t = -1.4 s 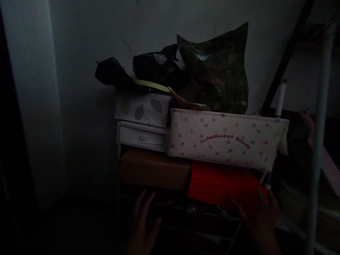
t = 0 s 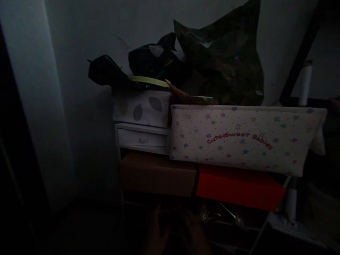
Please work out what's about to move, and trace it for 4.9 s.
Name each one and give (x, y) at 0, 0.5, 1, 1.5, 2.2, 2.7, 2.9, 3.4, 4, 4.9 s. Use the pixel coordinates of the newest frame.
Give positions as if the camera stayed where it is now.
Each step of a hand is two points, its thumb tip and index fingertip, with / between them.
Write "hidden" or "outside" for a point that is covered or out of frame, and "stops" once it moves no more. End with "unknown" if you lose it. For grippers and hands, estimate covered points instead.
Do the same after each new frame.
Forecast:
black shoe: (176, 221) (179, 213) (185, 211) (187, 210) (185, 210) hidden hidden hidden hidden hidden
black shoe: hidden hidden (157, 209) (157, 209) (157, 209) (159, 212) (160, 213) (159, 214) (173, 207) (174, 206)
left hand: (164, 222)/(159, 207) (178, 219)/(176, 204) (182, 220)/(181, 201) (185, 220)/(184, 199) (179, 220)/(179, 201) unknown
right hand: (184, 228)/(176, 211) (181, 210)/(179, 196) (187, 201)/(190, 193) (189, 201)/(192, 194) (189, 201)/(195, 191) (173, 213)/(177, 195) (173, 212)/(179, 195) (161, 221)/(162, 201) (171, 213)/(179, 197) (174, 211)/(180, 197)

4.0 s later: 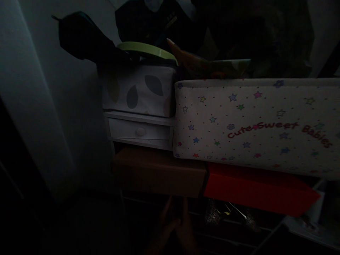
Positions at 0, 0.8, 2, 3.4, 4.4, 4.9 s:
glittery silver high-heeled shoe: (212, 214) (212, 214) (210, 216) (212, 207) (211, 206) (210, 203)
glittery silver high-heeled shoe: (250, 222) (250, 222) (250, 222) (250, 222) (250, 219) (250, 214)
right hand: (175, 213)/(183, 195) (177, 211)/(184, 194) (212, 220)/(211, 198) (212, 201)/(216, 193) (241, 207)/(229, 207) (234, 206)/(231, 208)

